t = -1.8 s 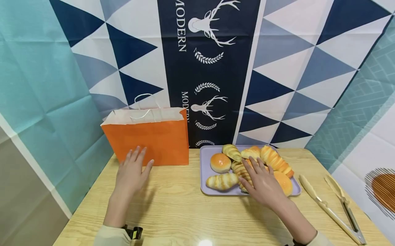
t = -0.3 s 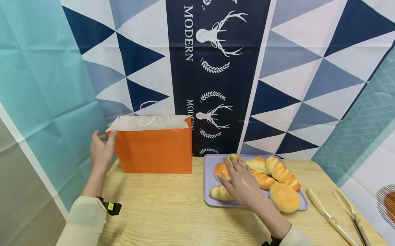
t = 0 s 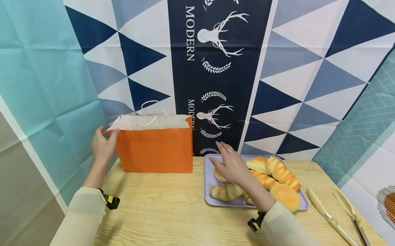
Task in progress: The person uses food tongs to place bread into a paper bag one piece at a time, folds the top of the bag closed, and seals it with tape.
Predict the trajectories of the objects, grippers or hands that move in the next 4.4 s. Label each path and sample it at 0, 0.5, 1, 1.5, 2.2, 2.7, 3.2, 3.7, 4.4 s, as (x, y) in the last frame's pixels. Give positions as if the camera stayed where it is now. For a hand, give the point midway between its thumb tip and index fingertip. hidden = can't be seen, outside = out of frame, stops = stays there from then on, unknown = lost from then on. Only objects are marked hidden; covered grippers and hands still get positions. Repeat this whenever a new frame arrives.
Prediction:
orange paper bag: (153, 144) (153, 144) (153, 144) (153, 145) (151, 159) (151, 177) (149, 187) (149, 184) (149, 184)
left hand: (115, 126) (119, 124) (120, 126) (123, 129) (120, 142) (114, 160) (110, 165) (114, 164) (112, 163)
right hand: (219, 150) (205, 134) (195, 131) (191, 133) (195, 140) (195, 152) (202, 163) (214, 167) (289, 173)

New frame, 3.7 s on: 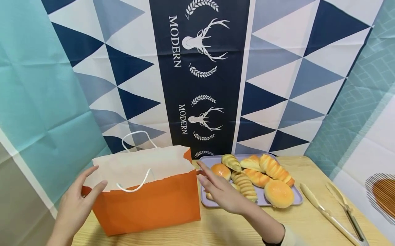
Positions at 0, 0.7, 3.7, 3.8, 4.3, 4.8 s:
cream and steel food tongs: (336, 208) (336, 208) (338, 204) (338, 199) (323, 193) (309, 204)
right hand: (205, 168) (279, 169) (350, 218) (352, 213) (335, 204) (323, 207)

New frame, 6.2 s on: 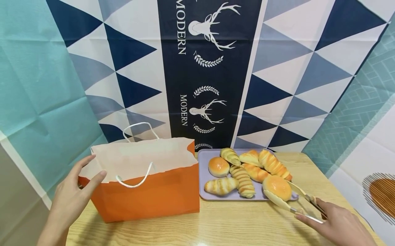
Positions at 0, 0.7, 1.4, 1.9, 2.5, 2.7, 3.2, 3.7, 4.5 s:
cream and steel food tongs: (302, 204) (301, 194) (290, 176) (274, 163) (252, 145) (241, 143) (212, 141) (190, 146) (180, 153)
large round bun: (277, 188) (275, 178) (265, 160) (248, 148) (222, 135) (210, 133) (182, 134) (162, 142) (154, 155)
right hand: (315, 207) (313, 198) (303, 178) (285, 165) (261, 148) (249, 145) (221, 145) (200, 147) (190, 154)

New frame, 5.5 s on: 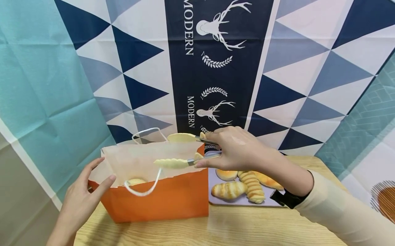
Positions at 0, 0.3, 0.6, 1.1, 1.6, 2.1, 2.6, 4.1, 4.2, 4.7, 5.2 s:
cream and steel food tongs: (195, 150) (215, 137) (233, 134) (254, 141) (258, 151) (257, 156) (256, 158) (254, 153) (254, 153) (251, 151) (246, 146)
small pale yellow croissant: (239, 160) (239, 160) (239, 160) (239, 160) (239, 160) (239, 160) (239, 160) (238, 153) (238, 152) (231, 151) (225, 146)
right hand: (206, 151) (227, 138) (245, 137) (268, 142) (269, 151) (268, 159) (268, 164) (265, 155) (264, 155) (262, 157) (258, 147)

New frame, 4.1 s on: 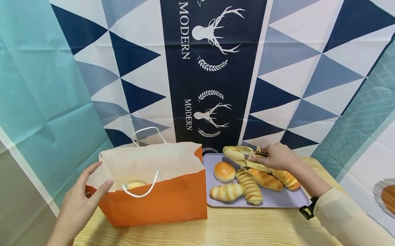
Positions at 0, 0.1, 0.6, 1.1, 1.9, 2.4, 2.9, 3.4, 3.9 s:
cream and steel food tongs: (251, 155) (250, 155) (247, 153) (242, 147) (236, 142) (223, 138) (216, 140) (206, 142) (196, 150)
small pale yellow croissant: (235, 155) (235, 154) (227, 153) (221, 148) (210, 141) (196, 137) (189, 141) (179, 146) (170, 155)
right hand: (261, 157) (261, 157) (257, 159) (253, 148) (248, 142) (235, 138) (228, 140) (220, 143) (207, 150)

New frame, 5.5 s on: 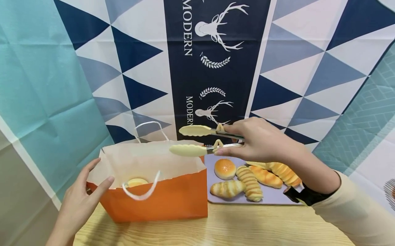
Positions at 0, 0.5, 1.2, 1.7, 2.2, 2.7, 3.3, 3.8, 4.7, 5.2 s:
cream and steel food tongs: (212, 140) (242, 131) (276, 148) (290, 160) (297, 169) (299, 172) (299, 173) (293, 162) (254, 141) (230, 133)
long orange-striped ridged bread: (285, 173) (285, 173) (285, 173) (285, 173) (285, 173) (285, 173) (283, 170) (274, 159) (227, 140) (199, 132)
right hand: (225, 142) (256, 132) (287, 149) (303, 161) (310, 170) (312, 172) (311, 172) (305, 163) (268, 143) (244, 135)

